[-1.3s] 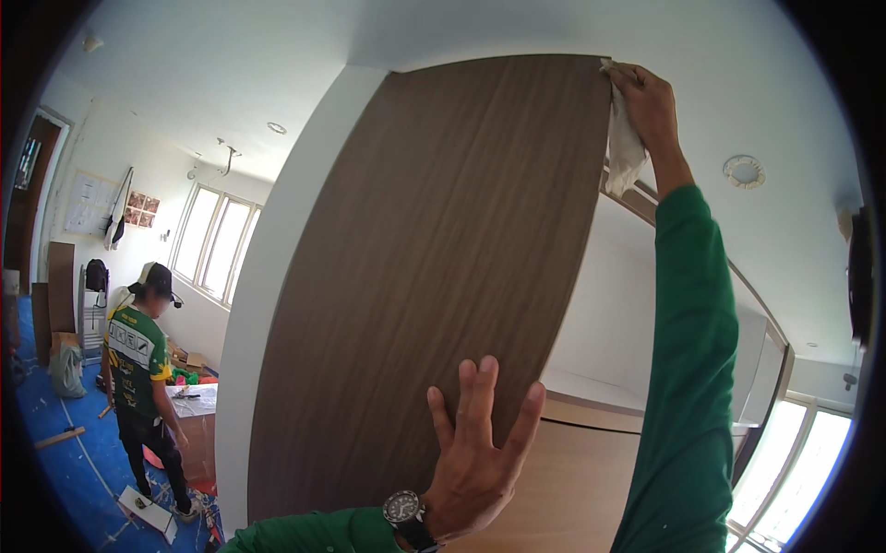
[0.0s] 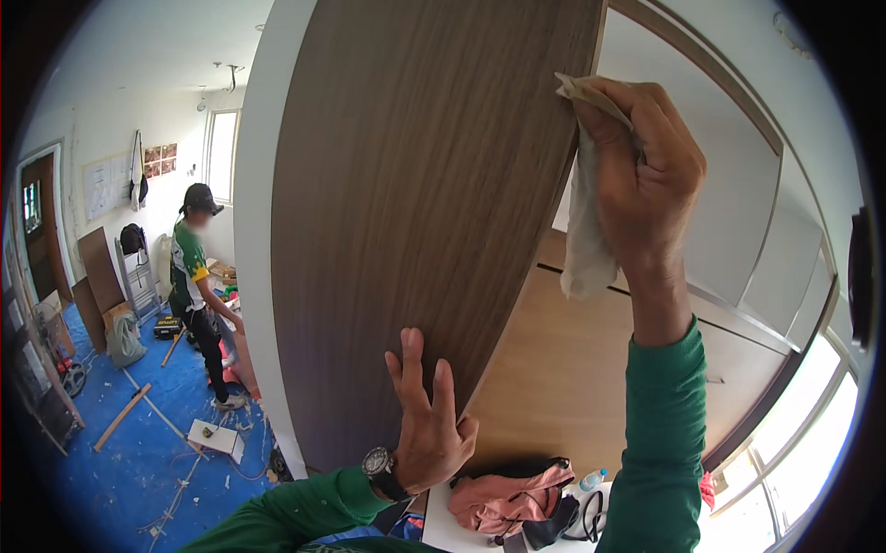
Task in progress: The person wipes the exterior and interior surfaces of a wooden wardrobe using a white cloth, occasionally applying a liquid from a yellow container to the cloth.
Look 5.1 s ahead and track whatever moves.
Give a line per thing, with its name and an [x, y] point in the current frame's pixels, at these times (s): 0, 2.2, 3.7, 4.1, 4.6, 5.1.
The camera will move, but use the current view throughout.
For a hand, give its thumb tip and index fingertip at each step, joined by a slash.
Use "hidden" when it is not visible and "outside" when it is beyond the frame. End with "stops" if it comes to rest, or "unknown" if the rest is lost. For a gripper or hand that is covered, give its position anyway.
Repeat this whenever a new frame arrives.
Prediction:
stained white cloth: [587, 207] [628, 300] hidden hidden [443, 390] [449, 396]
dark wood wardrobe door: hidden [395, 287] [414, 84] [394, 85] [399, 84] [466, 32]
right hand: [597, 131]/[586, 102] [665, 223]/[657, 196] [445, 374]/[432, 375] [444, 376]/[431, 374] [441, 382]/[428, 378] [445, 386]/[434, 379]

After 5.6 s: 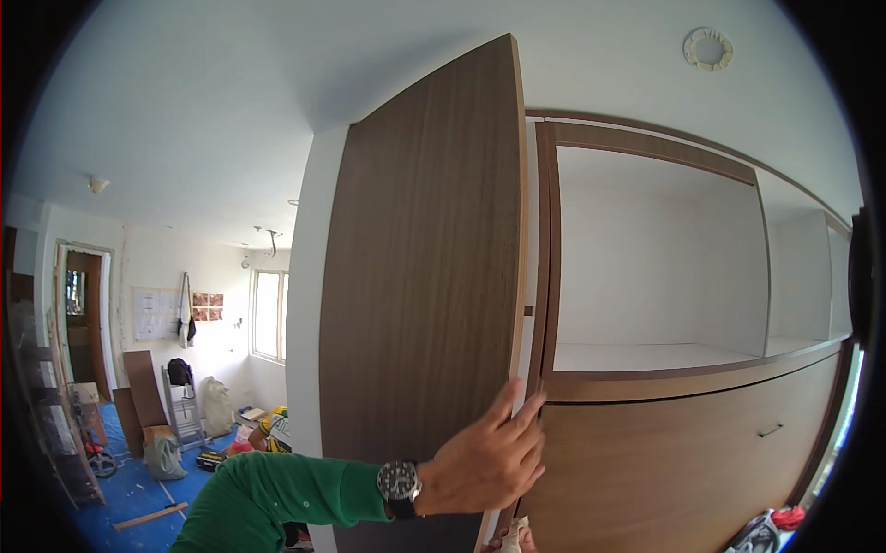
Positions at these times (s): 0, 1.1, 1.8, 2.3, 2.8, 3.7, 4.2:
stained white cloth: [516, 538] [583, 354] [563, 370] [561, 354] [571, 309] [566, 354] [573, 323]
dark wood wardrobe door: [422, 297] [459, 319] [458, 323] [462, 326] stops
left hand: [539, 472]/[537, 440] [554, 489]/[535, 493] [560, 476]/[546, 480] stops
right hand: [512, 533]/[505, 525] [571, 278]/[565, 271] [557, 296]/[577, 297] [562, 279]/[582, 279] [560, 237]/[570, 230] [562, 276]/[578, 276] [567, 272]/[564, 254]

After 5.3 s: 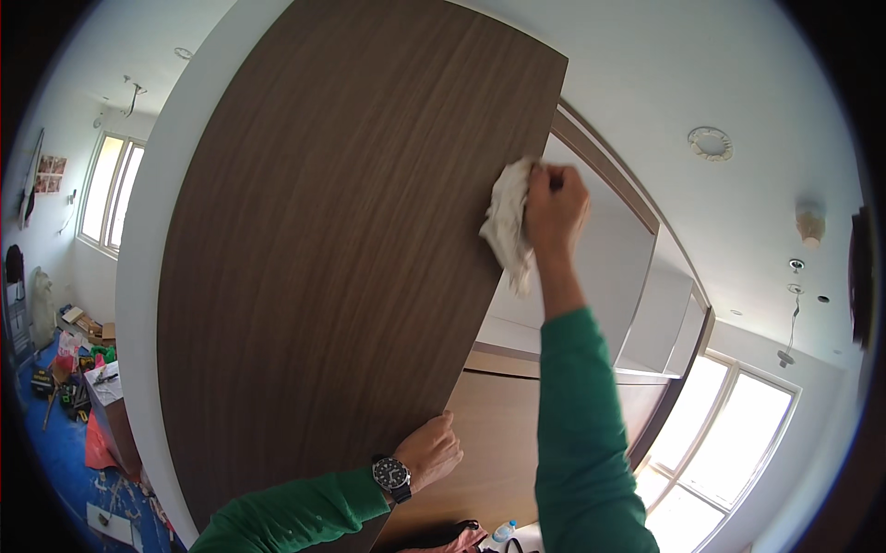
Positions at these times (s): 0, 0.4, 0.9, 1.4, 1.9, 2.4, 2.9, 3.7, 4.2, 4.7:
stained white cloth: [508, 221] [498, 251] [584, 79] [578, 98] [516, 232] [514, 268] [567, 149] [542, 222] [472, 380] [518, 257]
dark wood wardrobe door: [343, 260] [338, 263] [348, 260] [341, 262] [337, 264] [353, 263] [343, 262] [352, 291] [341, 289] [343, 303]
left hand: [448, 452]/[432, 457] [445, 458]/[430, 461] [459, 477]/[439, 482] [457, 476]/[437, 481] [448, 477]/[429, 484] [451, 481]/[433, 487] [450, 490]/[428, 498] [453, 486]/[435, 492] [446, 479]/[444, 470] [450, 481]/[434, 482]
right hand: [540, 178]/[544, 181] [529, 195]/[531, 201] [582, 38]/[594, 53] [584, 47]/[591, 61] [549, 169]/[558, 183] [552, 203]/[556, 224] [576, 93]/[584, 112] [564, 155]/[570, 181] [503, 320]/[504, 332] [550, 205]/[558, 215]

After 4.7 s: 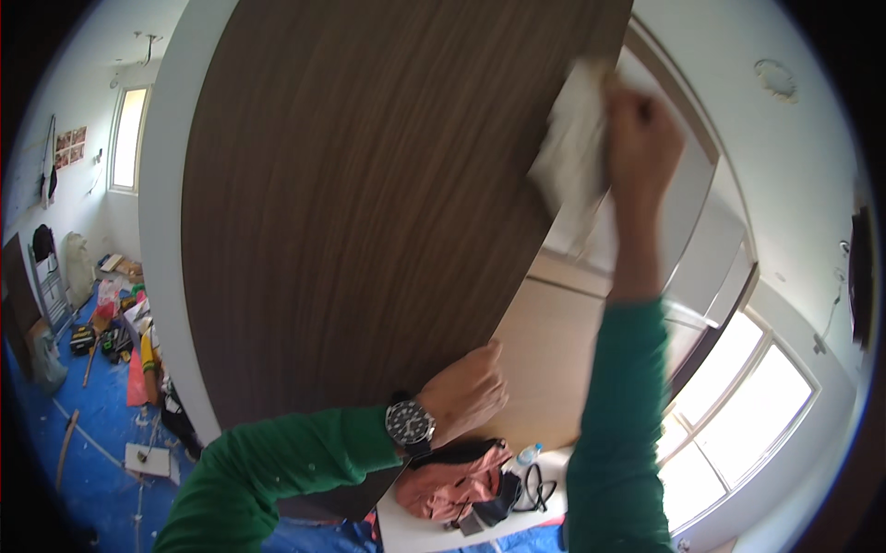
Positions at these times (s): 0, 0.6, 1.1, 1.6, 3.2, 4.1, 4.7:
stained white cloth: [574, 145] [485, 313] [448, 389] [456, 373] [482, 460] [447, 539] outside
dark wood wardrobe door: [377, 194] [335, 259] [355, 204] [368, 183] [306, 166] [284, 188] [277, 481]
left hand: [481, 397]/[464, 396] [420, 463]/[413, 456] [430, 455]/[427, 448] [422, 466]/[417, 463] [409, 479]/[396, 467] [409, 479]/[400, 458] outside
right hand: [611, 90]/[619, 105] [529, 242]/[537, 250] [475, 346]/[487, 352] [498, 319]/[504, 323] [497, 431]/[493, 432] [459, 512]/[456, 513] outside

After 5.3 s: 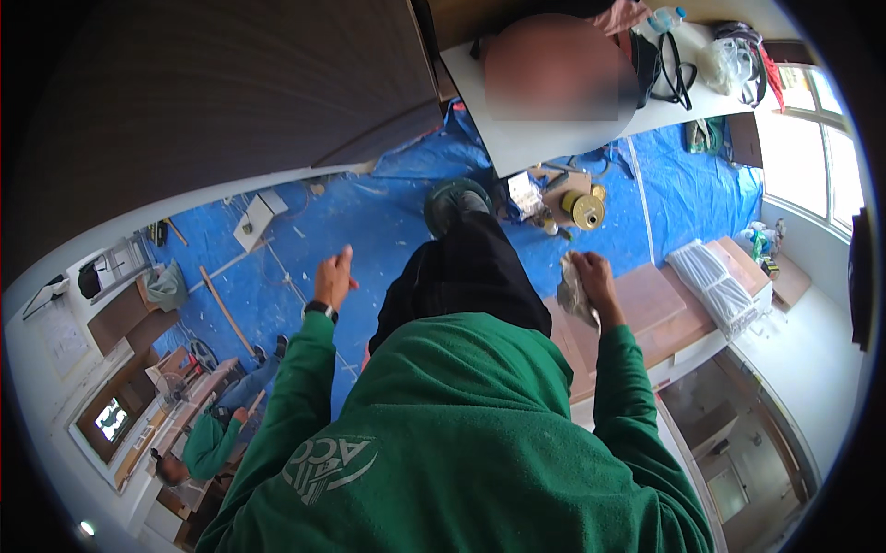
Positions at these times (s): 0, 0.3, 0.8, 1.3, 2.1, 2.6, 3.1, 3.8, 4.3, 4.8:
stained white cloth: [574, 292] [582, 295] [602, 270] [610, 309] [599, 247] [588, 213] stops
left hand: [349, 248]/[349, 271] [342, 260]/[349, 274] [389, 307]/[390, 309] [465, 353]/[466, 352] [475, 384]/[473, 379] [480, 366]/[478, 362] [483, 345]/[481, 341] [491, 330]/[491, 325] [506, 315]/[502, 316] [498, 321]/[497, 319]
right hand: [574, 254]/[576, 261] [579, 258]/[579, 263] [591, 238]/[591, 241] [609, 283]/[610, 285] [614, 226]/[613, 223] [589, 262]/[590, 261] [609, 263]/[607, 263] [603, 262]/[599, 257] [618, 257]/[613, 251] [610, 261]/[604, 255]

